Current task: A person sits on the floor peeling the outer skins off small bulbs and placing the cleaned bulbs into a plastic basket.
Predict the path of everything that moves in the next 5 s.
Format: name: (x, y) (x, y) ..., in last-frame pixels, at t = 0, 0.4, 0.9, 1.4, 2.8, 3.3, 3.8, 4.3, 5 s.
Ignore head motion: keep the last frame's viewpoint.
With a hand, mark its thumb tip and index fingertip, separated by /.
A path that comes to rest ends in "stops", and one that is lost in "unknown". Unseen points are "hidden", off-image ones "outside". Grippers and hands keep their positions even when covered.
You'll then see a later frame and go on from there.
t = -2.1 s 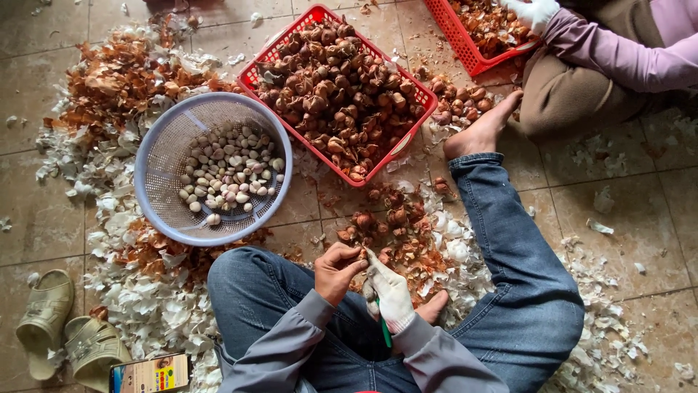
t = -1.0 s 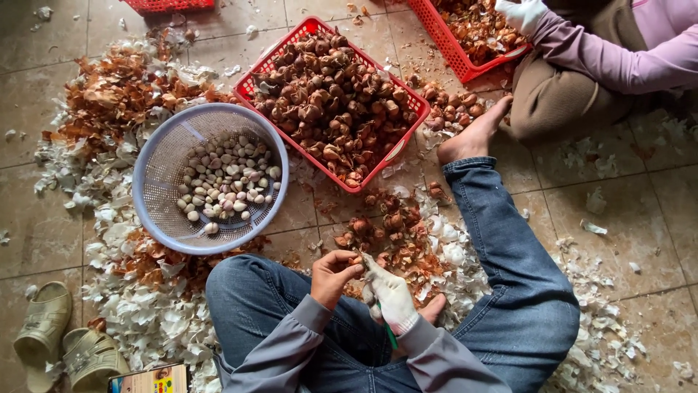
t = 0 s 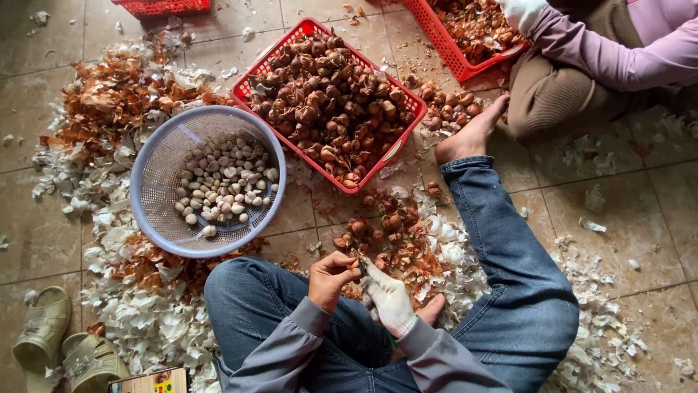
left hand: (361, 270)/(355, 259) (351, 259)/(356, 249) (366, 270)/(359, 251) (358, 262)/(353, 246) stops

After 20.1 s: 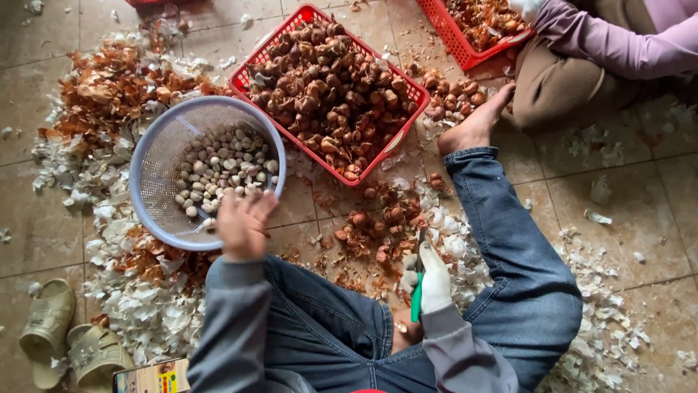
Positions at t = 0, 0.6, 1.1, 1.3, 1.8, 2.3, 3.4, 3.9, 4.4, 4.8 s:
green-handled knife: (419, 275) (407, 276) (396, 270) (395, 272) (381, 293) stops
small round bulb: hidden (373, 248) (366, 256) (363, 253) (361, 256) (359, 256) (358, 254) (360, 254) (362, 256) (352, 255)
left hand: (237, 195)/(240, 188) (373, 261)/(376, 239) (364, 255)/(363, 242) (357, 251)/(358, 237) (359, 256)/(355, 240) (360, 259)/(355, 247) (359, 260)/(353, 247) (359, 261)/(354, 253) (369, 260)/(364, 246) (357, 259)/(353, 246)

